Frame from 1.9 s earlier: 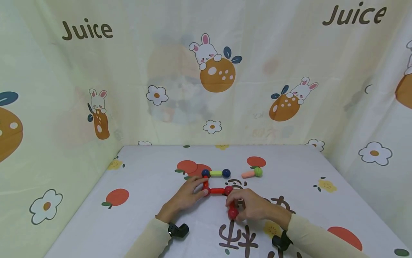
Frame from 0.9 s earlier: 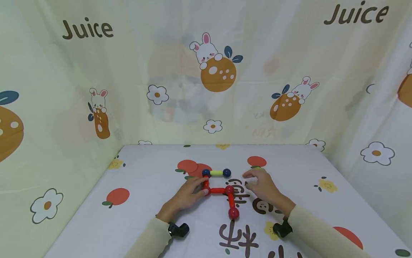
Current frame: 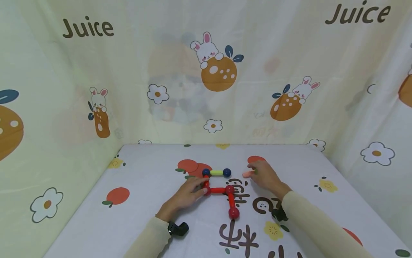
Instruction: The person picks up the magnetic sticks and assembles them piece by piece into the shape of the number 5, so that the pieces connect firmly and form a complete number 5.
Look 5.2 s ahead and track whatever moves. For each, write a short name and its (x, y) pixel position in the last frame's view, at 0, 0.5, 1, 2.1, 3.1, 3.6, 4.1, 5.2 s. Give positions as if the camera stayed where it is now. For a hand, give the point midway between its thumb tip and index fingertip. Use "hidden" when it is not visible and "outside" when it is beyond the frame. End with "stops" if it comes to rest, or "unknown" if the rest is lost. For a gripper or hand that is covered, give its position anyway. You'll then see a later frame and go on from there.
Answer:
pink magnetic stick: (248, 174) (248, 176) (247, 179) (240, 175) (229, 184) (224, 193) (222, 205) (220, 212)
right hand: (253, 169) (253, 173) (252, 180) (245, 175) (234, 183) (230, 193) (229, 204) (226, 212)

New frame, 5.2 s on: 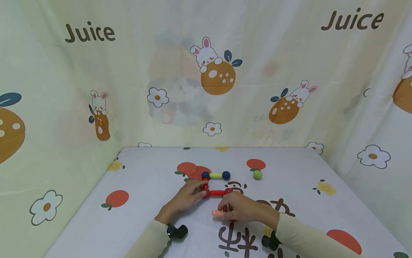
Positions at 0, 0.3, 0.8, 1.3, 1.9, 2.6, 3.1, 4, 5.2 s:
right hand: (225, 214) (224, 214) (224, 215) (224, 209) (231, 195) (245, 176) (249, 171) (255, 174) (255, 171)

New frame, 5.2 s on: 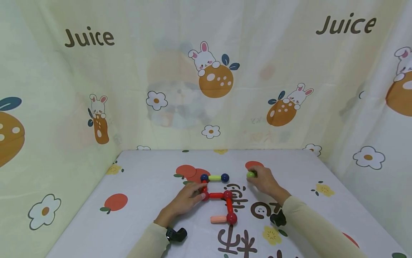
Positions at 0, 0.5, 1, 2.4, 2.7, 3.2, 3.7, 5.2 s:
green magnetic ball: (251, 176) (243, 174) (233, 180) (213, 204) (210, 209) (208, 214) (205, 219) (205, 219)
right hand: (253, 173) (245, 173) (236, 177) (216, 201) (214, 206) (211, 213) (210, 216) (213, 215)

